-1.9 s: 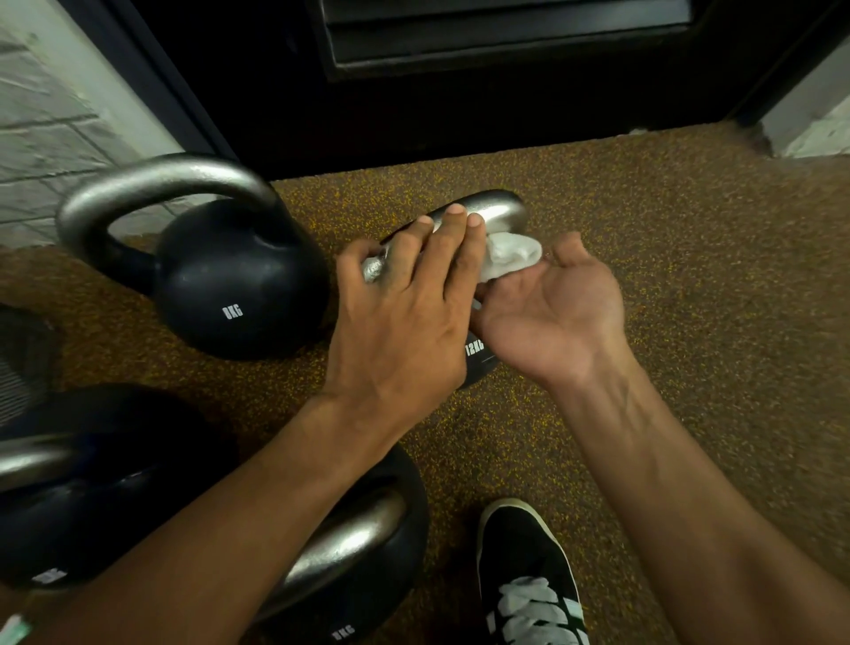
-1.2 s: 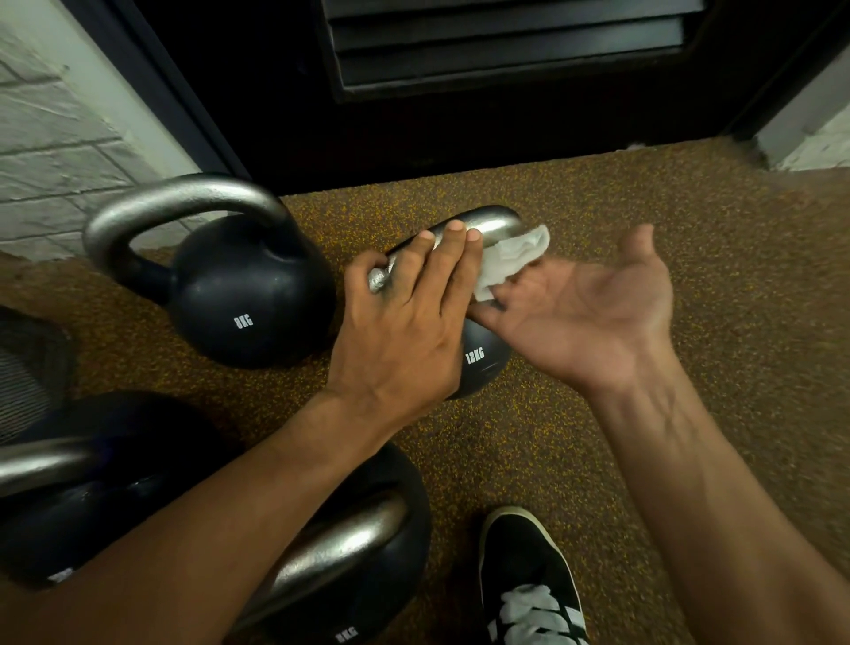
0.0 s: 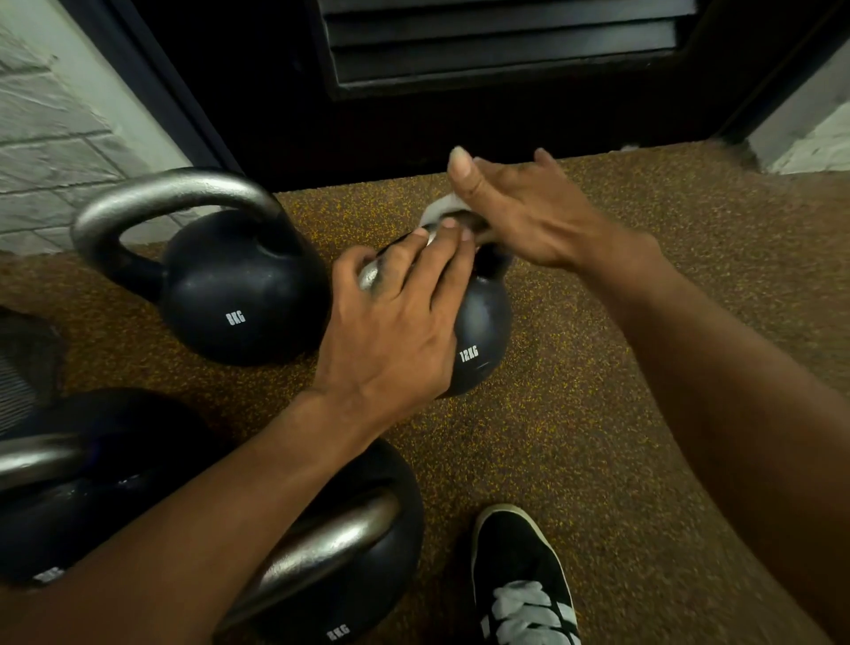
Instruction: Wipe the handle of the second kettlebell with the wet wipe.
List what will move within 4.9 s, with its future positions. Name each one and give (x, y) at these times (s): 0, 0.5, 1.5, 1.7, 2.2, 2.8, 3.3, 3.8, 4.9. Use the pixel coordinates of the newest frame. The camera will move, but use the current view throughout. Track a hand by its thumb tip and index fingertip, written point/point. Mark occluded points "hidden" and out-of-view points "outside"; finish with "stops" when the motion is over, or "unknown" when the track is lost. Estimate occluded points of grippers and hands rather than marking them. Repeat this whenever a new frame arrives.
white wet wipe: (444, 209) (463, 208) (480, 224) (454, 217) (476, 212) (459, 223) (457, 230) (464, 223) (446, 234)
left hand: (447, 300)/(453, 226) (445, 302)/(455, 225) (445, 304)/(451, 227) (443, 307)/(447, 234) (425, 285)/(423, 219) (433, 307)/(423, 232) (434, 305)/(425, 233) (434, 304)/(425, 233) (441, 302)/(425, 232)
right hand: (456, 158)/(442, 193) (468, 155)/(460, 220) (490, 267)/(492, 210) (483, 192)/(462, 190) (489, 201)/(488, 190) (457, 268)/(469, 200) (466, 265)/(470, 198) (463, 251)/(468, 196) (561, 213)/(433, 219)

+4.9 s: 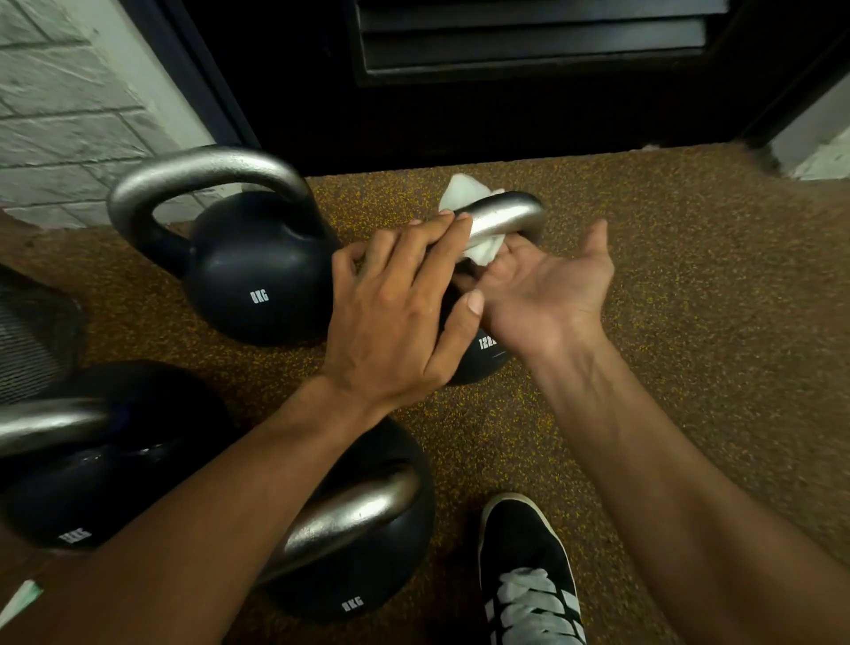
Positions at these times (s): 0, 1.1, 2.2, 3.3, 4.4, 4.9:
white wet wipe: (474, 219) (495, 243) (485, 217) (461, 198) (443, 218) (465, 228)
left hand: (472, 283)/(456, 215) (474, 294)/(455, 216) (465, 296)/(454, 216) (452, 288)/(451, 223) (399, 238)/(395, 183) (490, 297)/(455, 224)
right hand: (591, 203)/(461, 205) (630, 220)/(503, 227) (431, 128)/(475, 226) (457, 133)/(518, 210) (462, 215)/(446, 186) (544, 167)/(504, 141)

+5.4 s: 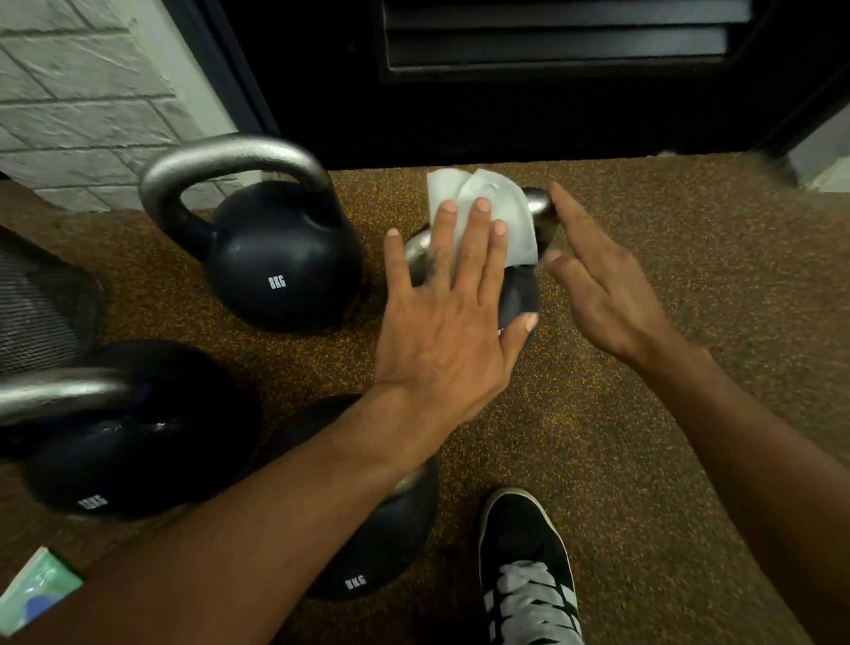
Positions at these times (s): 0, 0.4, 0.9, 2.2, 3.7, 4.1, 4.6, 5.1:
white wet wipe: (483, 213) (459, 220) (485, 214) (454, 247) (487, 207) (497, 203) (510, 197) (465, 246)
left hand: (529, 310)/(492, 219) (503, 312)/(457, 224) (525, 313)/(491, 217) (405, 117)/(465, 244) (512, 323)/(506, 214) unknown
right hand: (554, 247)/(559, 186) (554, 251)/(561, 182) (552, 256)/(558, 184) (558, 253)/(559, 181) (553, 256)/(557, 183) (564, 251)/(545, 182) (564, 247)/(551, 182) (571, 247)/(558, 183)

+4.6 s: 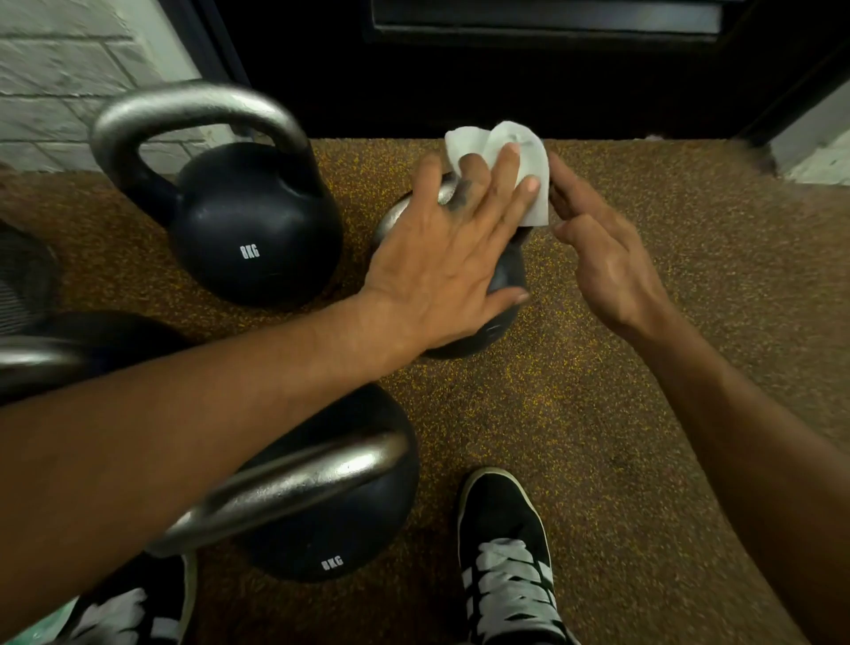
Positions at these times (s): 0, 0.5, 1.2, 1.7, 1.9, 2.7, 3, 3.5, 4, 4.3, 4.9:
white wet wipe: (502, 162) (452, 215) (452, 203) (478, 199) (487, 204) (488, 178) (476, 150) (396, 204) (415, 199) (412, 202) (402, 206)
left hand: (526, 285)/(524, 165) (427, 95)/(470, 194) (403, 57)/(474, 194) (412, 325)/(396, 226) (409, 319)/(397, 222) (399, 306)/(393, 218) (389, 293)/(379, 215) (376, 305)/(378, 237) (367, 304)/(366, 237) (371, 310)/(364, 246) (370, 315)/(367, 257)
right hand: (556, 219)/(544, 151) (563, 219)/(551, 153) (548, 195)/(435, 198) (617, 166)/(465, 208) (618, 150)/(478, 204) (475, 190)/(446, 180) (429, 241)/(477, 169) (398, 315)/(397, 223) (403, 280)/(404, 184) (396, 278)/(398, 187) (385, 282)/(384, 200)

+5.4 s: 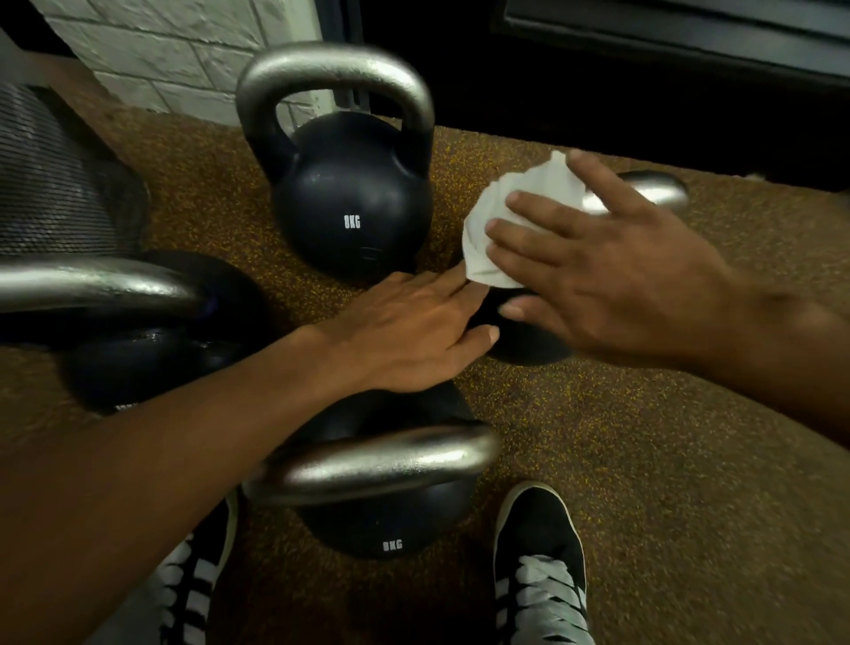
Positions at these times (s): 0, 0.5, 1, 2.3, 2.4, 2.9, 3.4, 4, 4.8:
white wet wipe: (521, 215) (484, 229) (480, 229) (536, 198) (527, 196) (542, 240) (519, 210) (513, 234) (525, 203)
left hand: (500, 326)/(498, 278) (494, 336)/(485, 258) (455, 203)/(447, 159) (480, 119)/(547, 205) (480, 139)/(546, 191) (511, 123)/(523, 236) (505, 144)/(519, 196) (476, 226)/(552, 223) (459, 270)/(536, 195)
right hand: (509, 298)/(505, 237) (495, 248)/(490, 226) (492, 220)/(486, 240) (605, 259)/(623, 171) (598, 261)/(625, 169) (579, 266)/(631, 164) (580, 265)/(633, 163) (587, 258)/(631, 165) (609, 242)/(636, 163)

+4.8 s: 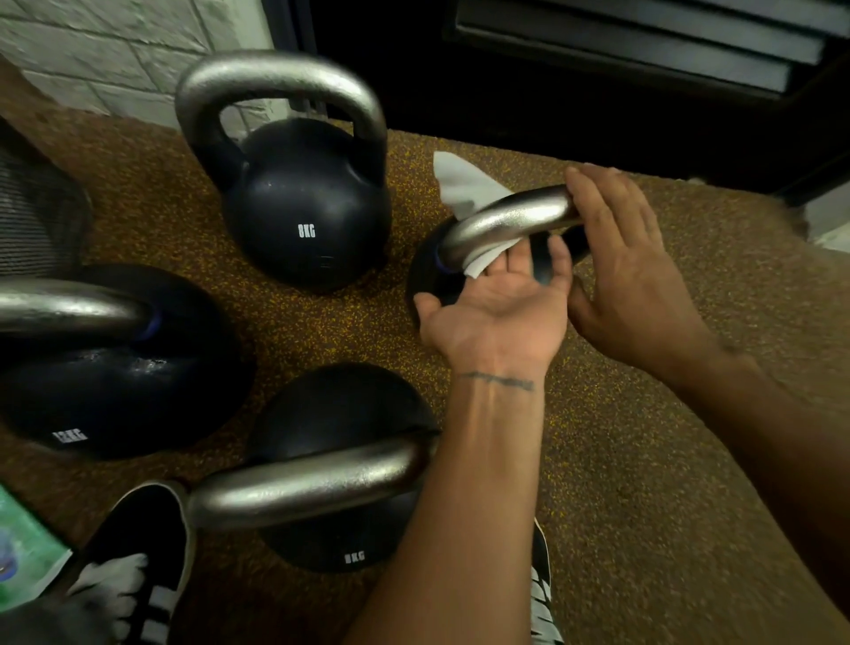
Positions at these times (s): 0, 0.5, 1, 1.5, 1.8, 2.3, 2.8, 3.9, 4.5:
white wet wipe: (475, 213) (484, 241) (463, 238) (495, 200) (527, 272) (579, 204) (626, 198) (502, 234) (593, 208)
left hand: (413, 280)/(486, 205) (415, 289)/(491, 220) (396, 260)/(461, 245) (467, 119)/(483, 210) (536, 111)/(536, 262) (574, 288)/(555, 190) (639, 294)/(625, 195) (474, 220)/(484, 181) (510, 168)/(520, 158)
right hand: (557, 250)/(579, 175) (557, 259)/(580, 176) (571, 275)/(579, 176) (568, 278)/(579, 174) (575, 273)/(584, 167) (614, 231)/(658, 131) (658, 228)/(655, 150) (522, 236)/(516, 231) (664, 141)/(586, 128)

